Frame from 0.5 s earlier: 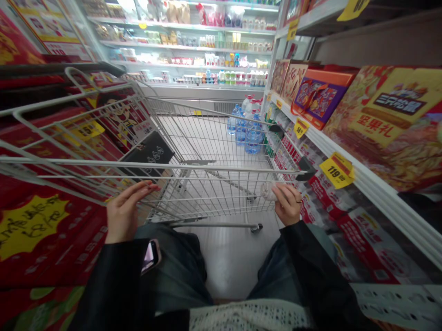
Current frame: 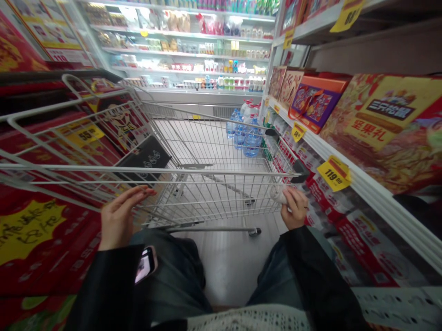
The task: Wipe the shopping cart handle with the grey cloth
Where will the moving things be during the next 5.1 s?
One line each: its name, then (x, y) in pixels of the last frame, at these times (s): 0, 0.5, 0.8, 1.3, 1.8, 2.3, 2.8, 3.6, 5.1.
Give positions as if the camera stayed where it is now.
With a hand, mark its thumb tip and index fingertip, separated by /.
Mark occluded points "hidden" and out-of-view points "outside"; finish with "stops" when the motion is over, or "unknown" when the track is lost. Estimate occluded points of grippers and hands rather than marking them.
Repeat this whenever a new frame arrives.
grey cloth: (278, 194) (285, 200) (280, 207) (274, 209) (264, 209) (256, 211) (245, 207) (230, 214) (211, 208)
left hand: (144, 196)/(144, 190) (146, 196)/(145, 189) (147, 195)/(146, 189) (148, 195)/(147, 188) (149, 196)/(148, 187) (175, 215)/(159, 198) (175, 218)/(175, 205) (178, 217)/(180, 217) (182, 221)/(188, 222)
right hand: (287, 203)/(282, 193) (292, 205)/(290, 197) (285, 215)/(282, 203) (279, 215)/(274, 206) (270, 216)/(263, 208) (265, 216)/(257, 211) (255, 213)/(246, 209) (238, 215)/(228, 212) (218, 213)/(207, 210)

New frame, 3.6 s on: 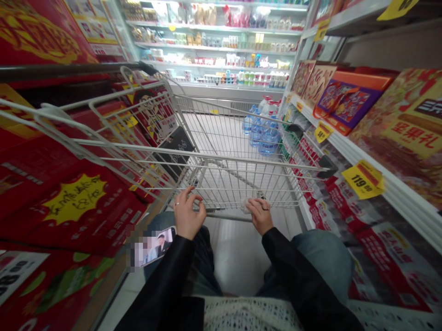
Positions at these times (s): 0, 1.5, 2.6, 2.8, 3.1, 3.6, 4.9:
grey cloth: (247, 206) (229, 199) (220, 204) (209, 198) (210, 201) (221, 193) (239, 176)
metal wire shopping cart: (207, 152) (207, 152) (207, 152) (207, 153) (207, 152) (212, 148) (220, 137)
left hand: (200, 203)/(202, 202) (203, 207)/(208, 208) (176, 200)/(170, 190) (176, 195)/(161, 183) (176, 193)/(164, 185) (189, 190)/(175, 180) (216, 169)/(203, 156)
right hand: (255, 209)/(245, 204) (234, 204)/(225, 200) (225, 207)/(214, 203) (215, 204)/(204, 201) (217, 205)/(207, 202) (226, 197)/(217, 193) (243, 181)/(239, 172)

